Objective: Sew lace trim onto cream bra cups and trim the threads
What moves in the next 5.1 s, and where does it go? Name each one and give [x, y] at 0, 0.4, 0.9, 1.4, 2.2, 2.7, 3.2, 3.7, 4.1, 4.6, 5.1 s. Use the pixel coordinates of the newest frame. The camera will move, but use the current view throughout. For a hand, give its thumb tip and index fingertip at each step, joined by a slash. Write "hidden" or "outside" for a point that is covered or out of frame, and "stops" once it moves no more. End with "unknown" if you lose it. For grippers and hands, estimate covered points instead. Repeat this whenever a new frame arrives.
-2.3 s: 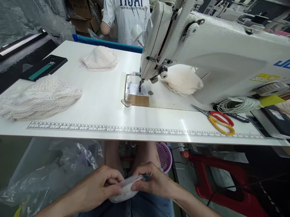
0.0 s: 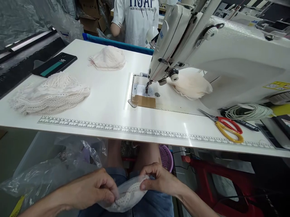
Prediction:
left hand: [113, 198]/[118, 208] [110, 205]/[122, 205] [109, 203]/[123, 203] [120, 206]/[118, 205] [124, 201]/[117, 202] [127, 194]/[122, 201] [125, 198]/[125, 203] [121, 199]/[124, 203] [122, 205]/[127, 202] [127, 201]/[127, 204] [127, 205]/[126, 201]
right hand: [140, 190]/[139, 186] [139, 182]/[141, 181] [139, 182]/[141, 182] [135, 193]/[134, 190] [132, 198]/[133, 192] [132, 204]/[132, 190] [135, 191]/[135, 188] [140, 191]/[141, 186] [138, 194]/[140, 188] [137, 196]/[138, 191] [131, 193]/[131, 192]

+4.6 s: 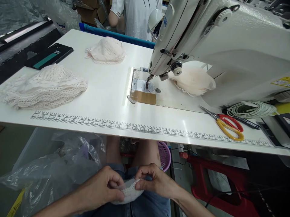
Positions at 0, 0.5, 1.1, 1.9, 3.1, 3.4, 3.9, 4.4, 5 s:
cream bra cup with lace trim: [129, 191] [125, 190] [127, 192] [132, 191] [135, 193] [133, 194] [130, 195] [130, 197] [131, 193]
left hand: [125, 197]/[125, 200] [124, 201]/[124, 197] [131, 194]/[122, 191] [142, 185]/[127, 187] [130, 194]/[123, 197] [127, 198]/[123, 201] [121, 197]/[120, 206] [122, 195]/[124, 205] [117, 205]/[121, 200]
right hand: [135, 192]/[136, 188] [128, 189]/[129, 188] [130, 190]/[131, 187] [136, 188]/[137, 186] [141, 192]/[140, 188] [139, 195]/[137, 190] [140, 195]/[140, 190] [141, 194]/[142, 190] [140, 192]/[141, 190]

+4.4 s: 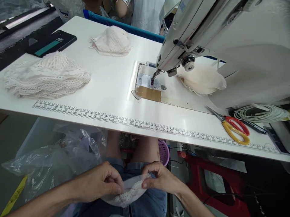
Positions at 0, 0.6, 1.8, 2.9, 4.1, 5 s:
cream bra cup with lace trim: [130, 192] [131, 187] [131, 186] [126, 191] [130, 184] [129, 185]
left hand: [122, 189]/[124, 199] [117, 198]/[121, 194] [123, 193]/[121, 192] [124, 194]/[130, 196] [130, 188]/[131, 186] [120, 194]/[121, 190]
right hand: [141, 189]/[142, 185] [139, 188]/[141, 185] [136, 195]/[135, 185] [135, 186]/[134, 177] [135, 181]/[136, 174] [136, 190]/[138, 183]

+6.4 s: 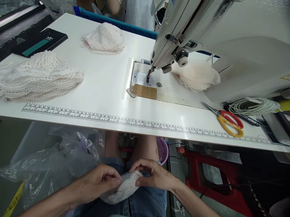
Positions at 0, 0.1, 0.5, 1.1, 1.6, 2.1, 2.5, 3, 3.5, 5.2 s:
cream bra cup with lace trim: [122, 189] [123, 190] [122, 190] [197, 157] [159, 179] [155, 178] [157, 179] [157, 180] [152, 175] [179, 127]
left hand: [126, 179]/[123, 190] [131, 181]/[126, 189] [131, 174]/[119, 181] [139, 81]/[132, 69] [180, 170]/[152, 167] [162, 163]/[146, 170] [169, 165]/[151, 173] [166, 165]/[148, 173] [164, 166]/[145, 169] [170, 117]/[154, 123]
right hand: [136, 187]/[130, 173] [134, 188]/[130, 176] [135, 178]/[132, 177] [196, 132]/[184, 135] [169, 179]/[157, 173] [163, 178]/[160, 177] [162, 177]/[158, 178] [165, 175]/[160, 169] [164, 173]/[163, 179] [190, 120]/[192, 125]

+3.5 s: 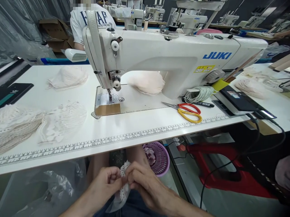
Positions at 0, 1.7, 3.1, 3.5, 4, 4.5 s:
cream bra cup with lace trim: [121, 189] [129, 134] [113, 100] [113, 101] [113, 99] [112, 97]
left hand: [131, 175]/[119, 186] [115, 129]/[111, 137] [104, 100]/[110, 102] [107, 103]/[114, 104] [106, 103]/[112, 105] [105, 101]/[113, 106]
right hand: [132, 182]/[131, 190] [135, 126]/[141, 129] [113, 104]/[116, 100] [111, 110]/[115, 107] [111, 107]/[115, 108] [108, 109]/[113, 108]

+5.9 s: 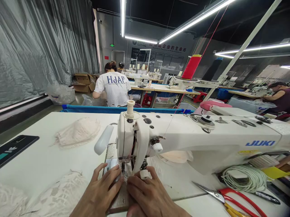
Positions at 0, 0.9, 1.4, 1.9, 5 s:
cream bra cup with lace trim: [126, 178] [123, 193] outside hidden hidden
left hand: [117, 187]/[126, 177] [113, 185]/[119, 180] outside unknown
right hand: outside/[129, 189] outside/[122, 216] outside/[117, 191] unknown

